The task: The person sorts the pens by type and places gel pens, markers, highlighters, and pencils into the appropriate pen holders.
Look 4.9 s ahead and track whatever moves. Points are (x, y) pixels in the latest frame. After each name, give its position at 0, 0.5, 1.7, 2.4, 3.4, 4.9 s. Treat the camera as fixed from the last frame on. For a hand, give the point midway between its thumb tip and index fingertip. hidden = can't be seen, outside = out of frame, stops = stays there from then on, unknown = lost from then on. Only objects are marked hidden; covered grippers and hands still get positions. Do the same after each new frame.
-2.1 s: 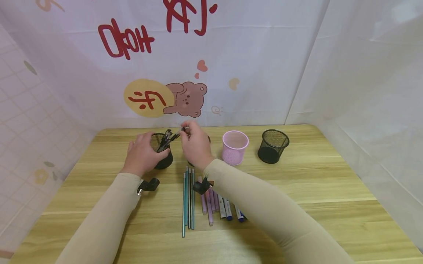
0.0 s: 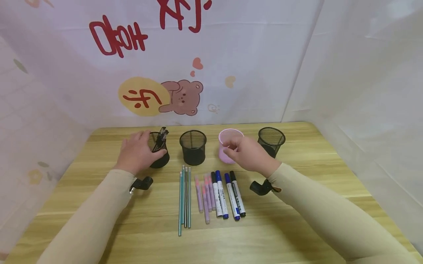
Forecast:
white marker with black cap: (238, 194) (238, 194) (244, 198) stops
left hand: (157, 141) (163, 138) (201, 139) (198, 141) (198, 140) unknown
right hand: (224, 149) (234, 173) (234, 179) stops

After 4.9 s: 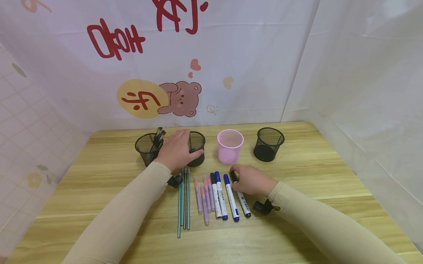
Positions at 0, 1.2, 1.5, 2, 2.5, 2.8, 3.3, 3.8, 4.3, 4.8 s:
white marker with black cap: (241, 196) (239, 193) (237, 191) (235, 185) (229, 178) (224, 174) (219, 161) (216, 148) (213, 141) (216, 135)
right hand: (233, 180) (231, 177) (229, 175) (229, 170) (228, 162) (226, 158) (225, 147) (227, 135) (227, 129) (230, 127)

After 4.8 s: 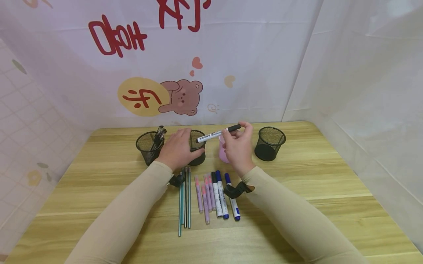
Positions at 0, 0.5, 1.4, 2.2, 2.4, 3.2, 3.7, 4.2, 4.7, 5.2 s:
white marker with black cap: (217, 134) (216, 136) (207, 139) (199, 143) stops
right hand: (231, 126) (228, 127) (220, 132) (218, 134) (217, 136) (216, 151) (222, 167) (226, 178) (226, 182) (226, 183)

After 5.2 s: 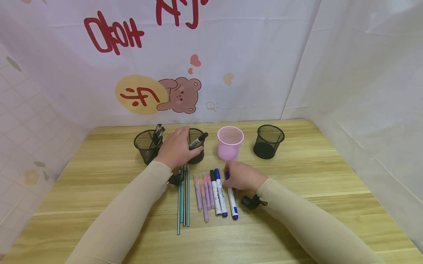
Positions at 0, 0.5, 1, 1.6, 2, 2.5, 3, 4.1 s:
white marker with blue cap: (231, 195) (231, 195) (231, 193) (230, 191) (229, 189) (227, 186) (223, 178) (216, 145)
right hand: (225, 181) (225, 181) (226, 179) (225, 176) (223, 173) (222, 169) (222, 160) (230, 132)

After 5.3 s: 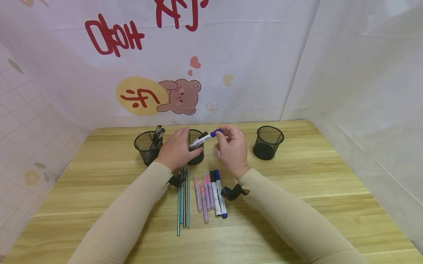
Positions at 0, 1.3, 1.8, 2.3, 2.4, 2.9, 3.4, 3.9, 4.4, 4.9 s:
right hand: (218, 131) (213, 135) (212, 137) (211, 149) (211, 153) (215, 174) (214, 176) (216, 178) (218, 181) (219, 181)

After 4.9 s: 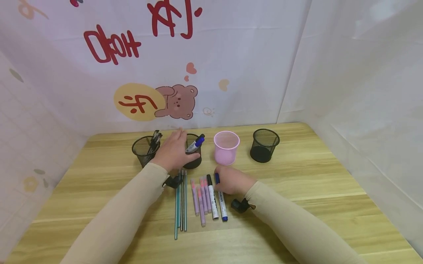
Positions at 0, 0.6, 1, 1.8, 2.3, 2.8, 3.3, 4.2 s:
white marker with blue cap: (221, 197) (221, 197) (223, 196) (225, 188) (220, 180) (215, 177) (213, 166) (217, 149)
right hand: (216, 183) (216, 184) (219, 184) (220, 173) (218, 164) (216, 160) (218, 150) (228, 136)

